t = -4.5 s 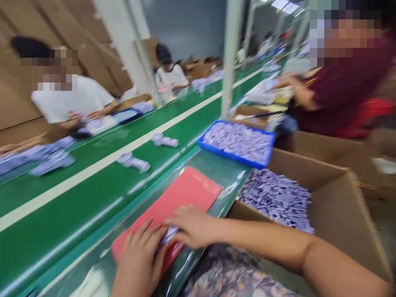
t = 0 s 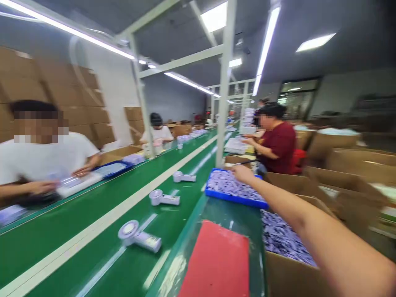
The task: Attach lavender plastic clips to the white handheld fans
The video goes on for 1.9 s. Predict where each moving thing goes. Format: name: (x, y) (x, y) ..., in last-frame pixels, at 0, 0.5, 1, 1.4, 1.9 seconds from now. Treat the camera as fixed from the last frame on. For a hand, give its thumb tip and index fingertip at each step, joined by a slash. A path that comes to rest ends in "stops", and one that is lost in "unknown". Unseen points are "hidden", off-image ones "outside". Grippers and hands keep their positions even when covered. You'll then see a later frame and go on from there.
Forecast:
lavender plastic clip: hidden (227, 270) (227, 270) (223, 269) outside

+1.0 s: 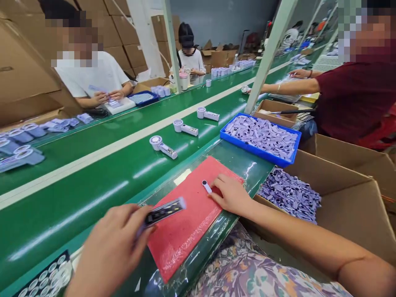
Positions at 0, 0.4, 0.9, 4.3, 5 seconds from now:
white handheld fan: hidden (187, 213) (180, 221) hidden hidden
lavender plastic clip: (207, 187) (203, 185) (186, 215) hidden hidden
lavender plastic clip: hidden hidden hidden (221, 186) (212, 197)
right hand: (210, 196)/(211, 188) (207, 190)/(206, 189) (190, 215)/(193, 214) (223, 186)/(216, 184) (216, 197)/(210, 196)

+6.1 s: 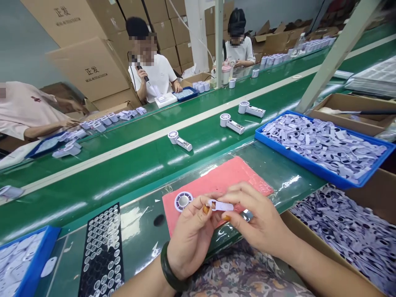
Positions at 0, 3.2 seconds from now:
lavender plastic clip: (220, 205) (286, 203)
left hand: (214, 205)/(218, 204) (292, 205)/(278, 210)
right hand: (226, 211)/(218, 203) (335, 190)/(319, 178)

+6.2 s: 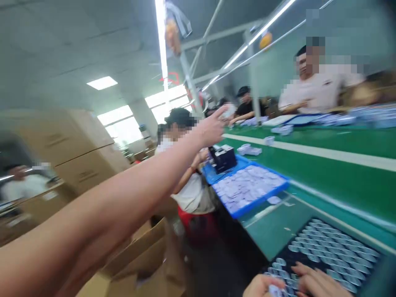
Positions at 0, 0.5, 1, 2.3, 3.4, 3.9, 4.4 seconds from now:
lavender plastic clip: (275, 291) hidden hidden outside hidden hidden hidden

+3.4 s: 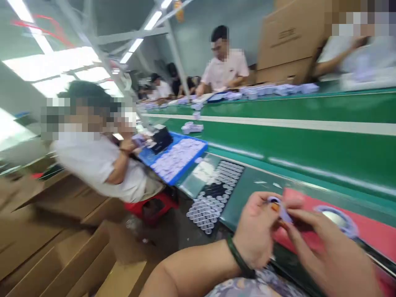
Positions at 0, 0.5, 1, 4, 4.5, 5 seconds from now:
white handheld fan: (356, 239) (345, 220) (346, 241) hidden hidden hidden
lavender plastic clip: (280, 209) (348, 215) (354, 242) hidden hidden hidden
small round black button: (275, 201) (334, 209) hidden hidden hidden hidden
white handheld fan: hidden hidden hidden (261, 154) (327, 231) (328, 224)
left hand: (284, 205)/(277, 197) (321, 222)/(344, 209) (348, 240)/(342, 235) (251, 155)/(252, 150) (308, 229)/(306, 211) (324, 237)/(325, 207)

